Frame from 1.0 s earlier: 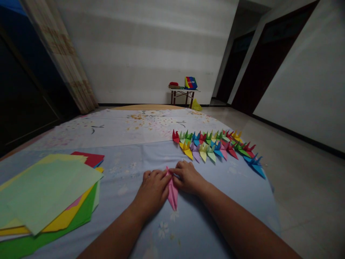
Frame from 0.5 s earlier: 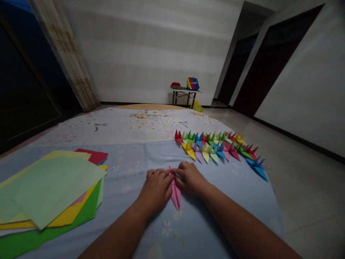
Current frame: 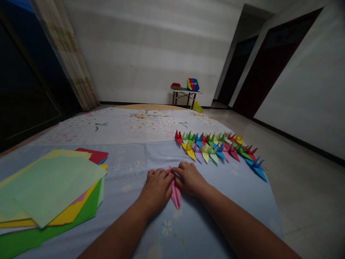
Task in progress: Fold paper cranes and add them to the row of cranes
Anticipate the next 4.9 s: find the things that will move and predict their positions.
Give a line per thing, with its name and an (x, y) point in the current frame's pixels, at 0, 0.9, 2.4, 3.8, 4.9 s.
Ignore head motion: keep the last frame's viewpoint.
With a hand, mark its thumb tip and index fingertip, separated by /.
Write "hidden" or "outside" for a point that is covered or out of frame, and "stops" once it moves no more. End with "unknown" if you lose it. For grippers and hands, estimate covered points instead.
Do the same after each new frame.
right hand: (175, 178)/(173, 173) (174, 178)/(170, 169) (178, 181)/(172, 174) (180, 190)/(174, 182) (179, 181)/(173, 173)

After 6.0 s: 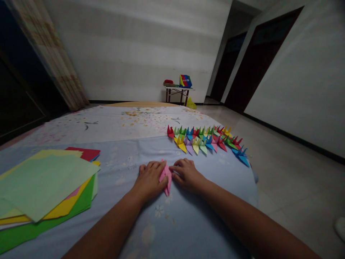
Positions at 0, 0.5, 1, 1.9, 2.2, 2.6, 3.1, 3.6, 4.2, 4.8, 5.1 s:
partly folded pink origami paper: (166, 178) (166, 178) (166, 177) (166, 177) (166, 178) (166, 178) (164, 178) (165, 177) (163, 178) (164, 173) (161, 171)
left hand: (166, 176)/(167, 163) (168, 179)/(168, 170) (165, 174)/(168, 168) (163, 177)/(167, 168) (162, 177)/(167, 168) (162, 177)/(168, 168) (164, 183)/(165, 165) (162, 188)/(165, 165) (158, 174)/(155, 174) (163, 165)/(163, 164) (161, 164)/(160, 168)
right hand: (173, 176)/(168, 169) (170, 171)/(166, 167) (171, 177)/(170, 176) (174, 191)/(168, 186) (175, 200)/(167, 196) (171, 172)/(166, 168) (168, 173)/(164, 167) (168, 172)/(164, 168) (168, 172)/(167, 167) (166, 165)/(166, 157) (162, 164)/(162, 155)

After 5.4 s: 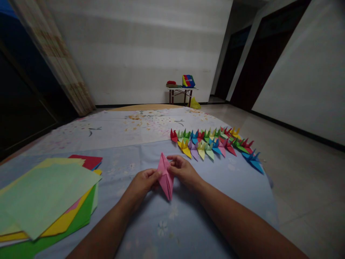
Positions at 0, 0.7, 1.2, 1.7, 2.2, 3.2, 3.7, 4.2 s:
partly folded pink origami paper: (165, 176) (167, 168) (167, 169) (169, 165) (166, 173) (164, 180) (160, 176) (163, 177)
left hand: (164, 172)/(165, 177) (169, 180)/(169, 183) (169, 181)/(169, 183) (170, 183)/(168, 182) (165, 171)/(166, 172) (163, 172)/(164, 170) (158, 167)/(157, 162) (159, 178)/(164, 177)
right hand: (167, 168)/(168, 159) (171, 162)/(173, 154) (171, 162)/(174, 153) (174, 159)/(175, 152) (170, 165)/(171, 156) (168, 174)/(168, 170) (171, 180)/(167, 176) (169, 183)/(167, 181)

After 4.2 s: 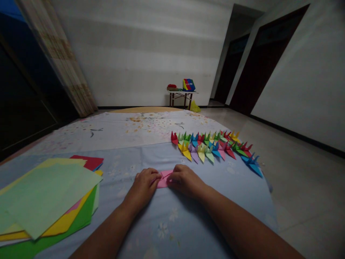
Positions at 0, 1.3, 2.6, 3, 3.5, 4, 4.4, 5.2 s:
partly folded pink origami paper: (164, 179) (167, 180) (166, 180) (166, 179) (166, 180) (167, 180) (166, 180) (165, 188)
left hand: (159, 180)/(164, 179) (165, 187)/(167, 187) (163, 184)/(164, 184) (164, 191)/(169, 188) (163, 195)/(166, 192) unknown
right hand: (170, 185)/(167, 183) (168, 189)/(168, 185) (168, 182)/(172, 182) (169, 183)/(172, 183) (167, 182)/(172, 181) (172, 182)/(175, 180) (171, 179)/(170, 171) (172, 185)/(165, 181)

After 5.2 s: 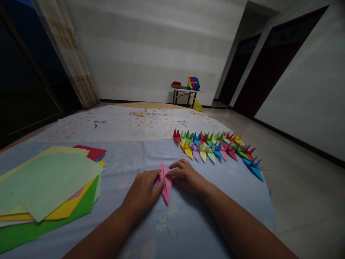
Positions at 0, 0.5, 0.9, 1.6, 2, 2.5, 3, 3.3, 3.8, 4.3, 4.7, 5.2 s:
left hand: (164, 181)/(165, 172) (165, 185)/(166, 180) (164, 190)/(168, 183) (165, 188)/(169, 186) (164, 186)/(166, 188) (163, 182)/(163, 187) (163, 183)/(162, 187) (165, 202)/(169, 188) (166, 203)/(167, 187) (167, 202)/(166, 188) (166, 201)/(166, 191) (172, 203)/(169, 184)
right hand: (173, 181)/(166, 177) (166, 192)/(166, 187) (169, 190)/(166, 186) (169, 188)/(165, 185) (169, 184)/(167, 184) (168, 181)/(169, 184) (169, 182)/(169, 182) (168, 182)/(169, 181) (168, 181)/(169, 181) (169, 181)/(170, 181) (174, 178)/(176, 178) (170, 177)/(173, 174)

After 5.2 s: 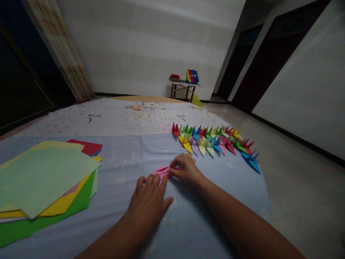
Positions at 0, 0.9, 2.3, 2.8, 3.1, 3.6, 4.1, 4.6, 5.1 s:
left hand: (171, 197)/(168, 179) (159, 176)/(157, 171) (164, 182)/(165, 182) (166, 181)/(166, 183) (166, 178)/(165, 183) (164, 178)/(164, 177) (163, 184)/(168, 185) stops
right hand: (169, 171)/(172, 168) (169, 175)/(169, 166) (170, 182)/(168, 179) (170, 181)/(170, 179) (171, 178)/(170, 177) (170, 176)/(170, 175) (169, 176)/(170, 175) (170, 175)/(173, 172) (176, 174)/(178, 171)

